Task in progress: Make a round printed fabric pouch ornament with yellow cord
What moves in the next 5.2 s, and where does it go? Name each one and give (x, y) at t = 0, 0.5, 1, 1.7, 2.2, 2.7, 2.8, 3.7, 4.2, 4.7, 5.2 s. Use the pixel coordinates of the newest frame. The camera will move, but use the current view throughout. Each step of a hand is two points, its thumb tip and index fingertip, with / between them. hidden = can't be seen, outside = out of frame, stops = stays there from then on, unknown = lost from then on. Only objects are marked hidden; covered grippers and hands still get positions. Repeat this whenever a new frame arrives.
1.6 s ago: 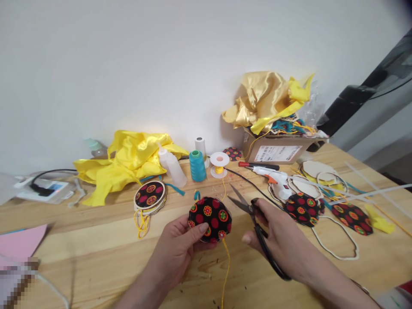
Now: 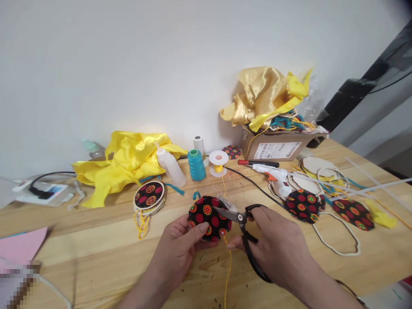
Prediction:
round printed fabric pouch with yellow cord: (210, 218) (210, 219) (210, 220) (208, 218) (208, 219) (208, 219) (209, 219) (211, 221) (211, 221) (210, 222) (215, 228)
black-handled scissors: (247, 223) (248, 224) (249, 226) (249, 224) (245, 223) (247, 224) (247, 223) (250, 228) (251, 231) (250, 194) (237, 196)
left hand: (209, 223)/(213, 218) (209, 225)/(213, 218) (210, 225)/(214, 217) (207, 222)/(213, 216) (207, 223)/(212, 215) (207, 223)/(212, 217) (207, 223)/(212, 216) (210, 227)/(215, 219) (211, 226)/(216, 220) (210, 226)/(214, 218) (213, 229)/(219, 225)
right hand: (241, 229)/(252, 227) (242, 229)/(254, 229) (240, 233)/(254, 233) (241, 232)/(253, 224) (240, 231)/(251, 228) (242, 230)/(254, 230) (242, 230)/(254, 230) (244, 233)/(260, 237) (243, 231)/(261, 242) (234, 210)/(243, 205) (223, 213)/(230, 207)

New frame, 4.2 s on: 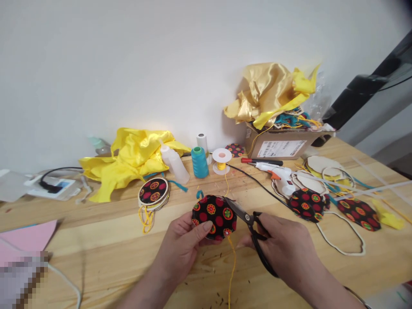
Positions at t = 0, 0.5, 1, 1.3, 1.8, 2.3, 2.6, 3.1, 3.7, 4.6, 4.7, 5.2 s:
round printed fabric pouch with yellow cord: (214, 217) (214, 218) (218, 224) (216, 236) (218, 219) (214, 209) (212, 208) (209, 204) (211, 206) (213, 208) stops
black-handled scissors: (254, 227) (253, 191) (239, 193) (233, 201) (243, 191) (252, 181) (256, 190) (249, 202) (247, 204) (250, 202) stops
left hand: (214, 222)/(219, 216) (213, 222)/(217, 214) (216, 225)/(222, 221) (212, 218)/(214, 219) (199, 206)/(214, 209) (209, 215)/(211, 212) (206, 212)/(209, 211) (203, 210)/(206, 210) (205, 212)/(207, 212) stops
right hand: (246, 228)/(264, 239) (237, 207)/(246, 202) (226, 209)/(233, 204) (224, 221)/(230, 215) (226, 206)/(235, 201) (232, 197)/(242, 191) (243, 207)/(249, 198) (244, 211)/(256, 208) (243, 215)/(255, 206) (248, 210)/(258, 203) (248, 209)/(258, 202) (251, 205)/(263, 203)

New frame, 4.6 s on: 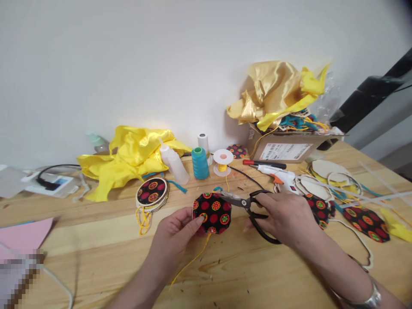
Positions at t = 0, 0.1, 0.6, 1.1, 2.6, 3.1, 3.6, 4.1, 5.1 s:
round printed fabric pouch with yellow cord: (212, 213) (212, 214) (213, 214) (210, 212) (204, 203) (203, 204) (202, 204) (199, 200) (196, 205)
black-handled scissors: (251, 207) (251, 207) (252, 206) (260, 202) (260, 215) stops
left hand: (207, 217)/(209, 215) (207, 217)/(209, 215) (207, 218)/(210, 216) (204, 217)/(206, 215) (201, 213)/(204, 209) (208, 221)/(208, 213) (206, 218)/(206, 211) (203, 215)/(203, 207) (197, 213)/(199, 199)
right hand: (249, 215)/(260, 208) (249, 214)/(260, 208) (252, 210)/(265, 208) (254, 205)/(268, 208) (210, 213)/(214, 215) (210, 217)/(212, 215) (210, 212)/(212, 213) (216, 201)/(217, 193) (223, 218)/(206, 215)

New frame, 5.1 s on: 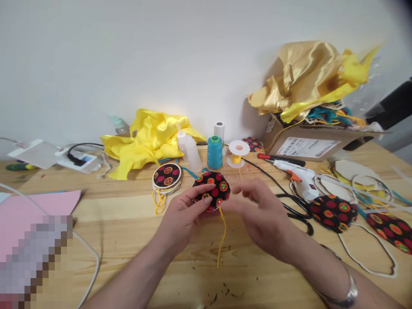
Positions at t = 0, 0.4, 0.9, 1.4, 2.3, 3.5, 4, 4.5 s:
round printed fabric pouch with yellow cord: (212, 191) (207, 187) (205, 185) (205, 185) (203, 184) (208, 188) stops
left hand: (213, 198)/(214, 186) (208, 192)/(208, 181) (206, 192)/(206, 179) (203, 190)/(206, 178) (203, 190)/(204, 177) (209, 193)/(209, 183) (212, 198)/(209, 185) (213, 197)/(209, 186)
right hand: (238, 206)/(223, 201) (223, 234)/(221, 235) (221, 212)/(224, 222) (224, 209)/(223, 213) (227, 205)/(228, 211) (224, 211)/(225, 217) (223, 212)/(226, 208) (228, 210)/(223, 201)

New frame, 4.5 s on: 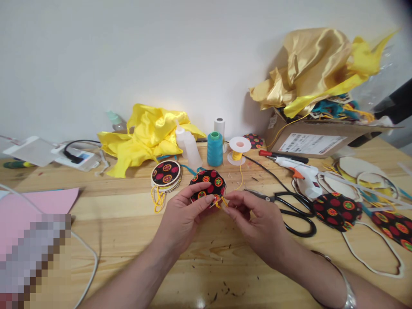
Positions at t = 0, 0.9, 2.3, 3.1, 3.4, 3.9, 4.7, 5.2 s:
round printed fabric pouch with yellow cord: (209, 187) (209, 188) (212, 190) (215, 193) (217, 195) (217, 196) (219, 189) (218, 191)
left hand: (213, 196)/(209, 184) (214, 196)/(211, 184) (219, 202)/(215, 187) (223, 209)/(219, 192) (226, 212)/(222, 195) (227, 214)/(223, 197) (217, 198)/(204, 174) (225, 207)/(217, 186)
right hand: (229, 209)/(223, 199) (228, 210)/(219, 205) (230, 210)/(225, 211) (225, 209)/(235, 197) (225, 212)/(233, 197) (224, 216)/(229, 198) (227, 205)/(230, 189) (224, 209)/(229, 190)

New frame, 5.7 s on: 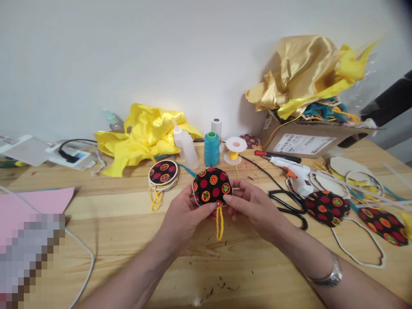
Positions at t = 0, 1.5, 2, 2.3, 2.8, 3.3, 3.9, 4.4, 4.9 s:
round printed fabric pouch with yellow cord: (212, 187) (211, 212) (217, 219) (220, 220) (214, 205) (218, 208) (218, 204) (219, 182) (212, 185)
left hand: (219, 202)/(213, 185) (208, 193)/(210, 193) (217, 200)/(218, 202) (216, 199)/(220, 204) (207, 193)/(210, 192) (189, 182)/(185, 172) (198, 195)/(191, 176) (221, 205)/(218, 183) (215, 199)/(214, 189)
right hand: (223, 197)/(223, 189) (218, 213)/(217, 205) (223, 199)/(226, 209) (224, 199)/(229, 210) (225, 191)/(226, 204) (227, 199)/(228, 206) (229, 197)/(232, 204) (228, 190)/(225, 188) (228, 189)/(226, 183)

